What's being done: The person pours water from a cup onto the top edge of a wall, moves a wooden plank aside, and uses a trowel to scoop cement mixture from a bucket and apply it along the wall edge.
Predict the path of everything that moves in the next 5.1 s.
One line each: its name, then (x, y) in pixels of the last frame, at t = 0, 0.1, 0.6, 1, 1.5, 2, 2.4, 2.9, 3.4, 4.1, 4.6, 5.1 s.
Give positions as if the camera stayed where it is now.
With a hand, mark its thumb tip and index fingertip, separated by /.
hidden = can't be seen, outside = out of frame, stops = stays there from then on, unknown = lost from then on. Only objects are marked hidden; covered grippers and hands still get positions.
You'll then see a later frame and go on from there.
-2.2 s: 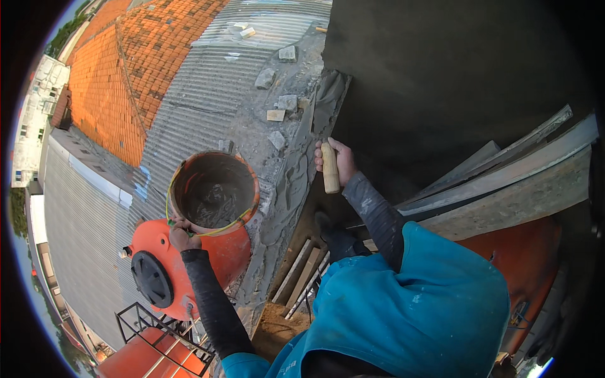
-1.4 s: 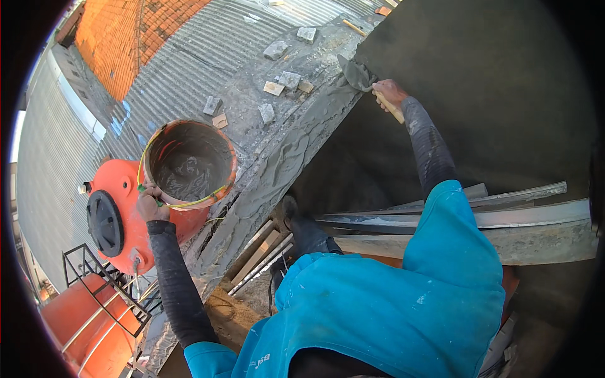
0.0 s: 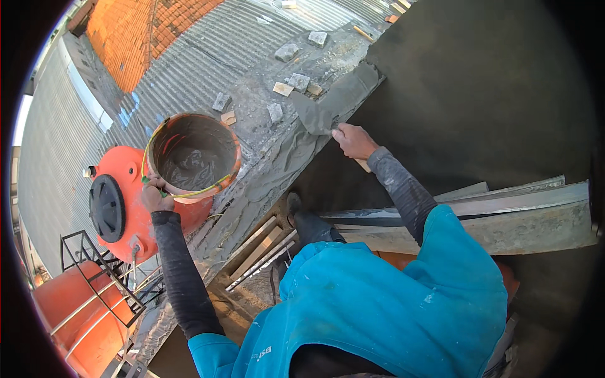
orange bucket of cement mix with yellow handle: (194, 158) (192, 161) (187, 168) (178, 177) (153, 216) (146, 271) (135, 311) (147, 354) outside (247, 368) (253, 365) (255, 367)
trowel with wooden handle: (329, 125) (341, 119) (308, 151) (353, 103) (312, 120) (335, 68) (278, 121) (278, 155) (262, 208) (181, 304) (228, 246) (233, 235)
left hand: (159, 182)/(154, 175) (159, 185)/(153, 178) (156, 195)/(150, 189) (148, 206)/(142, 202) (128, 252)/(123, 247) (137, 317)/(130, 313) (132, 351)/(127, 349) outside outside outside outside outside
right hand: (333, 135)/(339, 139) (345, 125)/(351, 130) (321, 162)/(329, 158) (358, 115)/(363, 117) (330, 128)/(335, 120) (350, 62)/(348, 59) (300, 111)/(299, 102) (305, 159)/(296, 148) (266, 208)/(277, 211) (188, 304)/(192, 295) (236, 250)/(243, 239) (236, 237)/(247, 239)

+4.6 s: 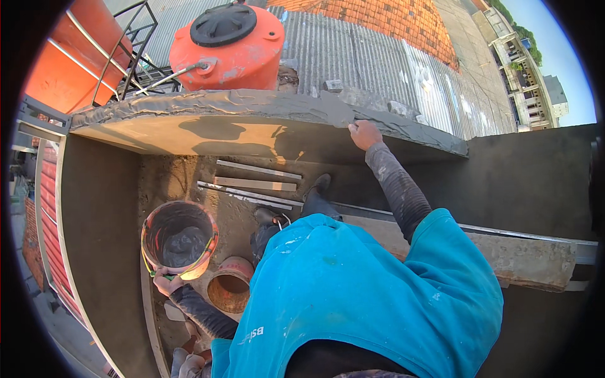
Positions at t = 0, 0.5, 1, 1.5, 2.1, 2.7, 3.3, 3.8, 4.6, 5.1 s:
orange bucket of cement mix with yellow handle: (180, 240) (179, 243) (190, 258) (182, 267) (152, 272) (132, 265) (107, 251) (117, 251) (121, 252) (117, 239)
trowel with wooden handle: (345, 120) (353, 120) (239, 107) (186, 101) (133, 110) (108, 112) (138, 106) (101, 107) (126, 106) (186, 102)
left hand: (165, 271)/(161, 267) (165, 279)/(161, 275) (181, 291)/(178, 289) (181, 302)/(179, 301) (156, 304)/(155, 303) (134, 298)/(133, 297) (108, 277)/(106, 275) (117, 279)/(115, 278) (120, 277)/(118, 276) (111, 266)/(109, 264)
right hand: (350, 126)/(356, 128) (356, 122)/(353, 132) (239, 108)/(247, 114) (182, 111)/(187, 109) (130, 117)/(135, 116) (104, 119)/(109, 119) (135, 112)/(144, 111) (98, 113)/(103, 112) (124, 110)/(133, 111) (184, 110)/(193, 113)

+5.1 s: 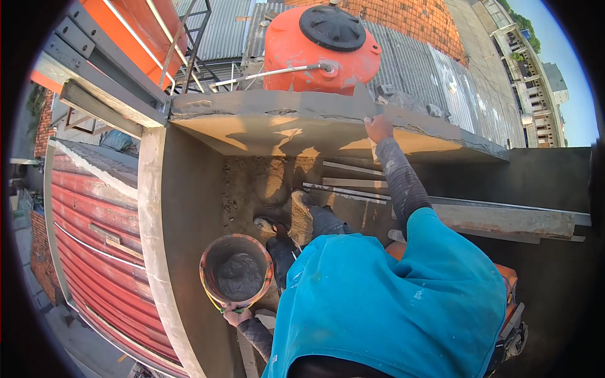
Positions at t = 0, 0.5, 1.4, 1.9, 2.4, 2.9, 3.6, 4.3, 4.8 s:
orange bucket of cement mix with yellow handle: (236, 270) (243, 271) (240, 260) (257, 227) (277, 199) (284, 194) (244, 199) (242, 260) (243, 246)
trowel with wooden handle: (366, 111) (291, 72) (448, 119) (381, 93) (297, 171) (312, 207) (274, 145) (233, 89) (269, 93)
left hand: (234, 306)/(231, 304) (248, 308)/(239, 301) (239, 296)/(235, 292) (245, 263)/(240, 258) (264, 235)/(257, 228) (274, 230)/(269, 224) (242, 237)/(236, 236) (247, 289)/(241, 288) (246, 278)/(239, 277)
right hand: (367, 119)/(373, 124) (310, 93)/(309, 84) (450, 133)/(449, 133) (397, 117)/(396, 109) (319, 182)/(317, 176) (332, 198)/(331, 199) (296, 140)/(295, 145) (240, 92)/(245, 91) (282, 97)/(288, 96)

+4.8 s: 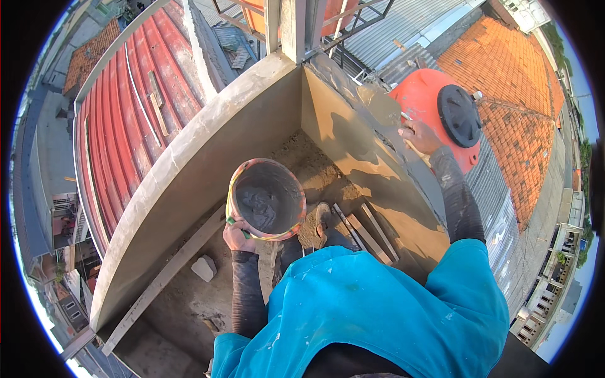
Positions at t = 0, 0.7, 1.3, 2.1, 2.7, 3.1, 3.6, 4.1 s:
orange bucket of cement mix with yellow handle: (267, 199) (344, 184) (356, 196) (295, 203) (262, 212) (264, 207) (257, 226) (244, 255)
trowel with wooden handle: (395, 120) (345, 196) (362, 219) (414, 152) (412, 150) (433, 189) (402, 132) (433, 193)
left hand: (243, 223)/(240, 217) (312, 197)/(315, 186) (318, 210)/(319, 203) (260, 223)/(258, 218) (230, 236)/(229, 232) (233, 234)/(230, 229) (239, 260)/(237, 258) (233, 286)/(224, 278)
right hand: (402, 132)/(404, 135) (357, 215)/(360, 211) (379, 227)/(379, 233) (419, 169)/(425, 165) (424, 153)/(423, 162) (444, 196)/(442, 202) (409, 136)/(411, 145) (440, 194)/(439, 200)

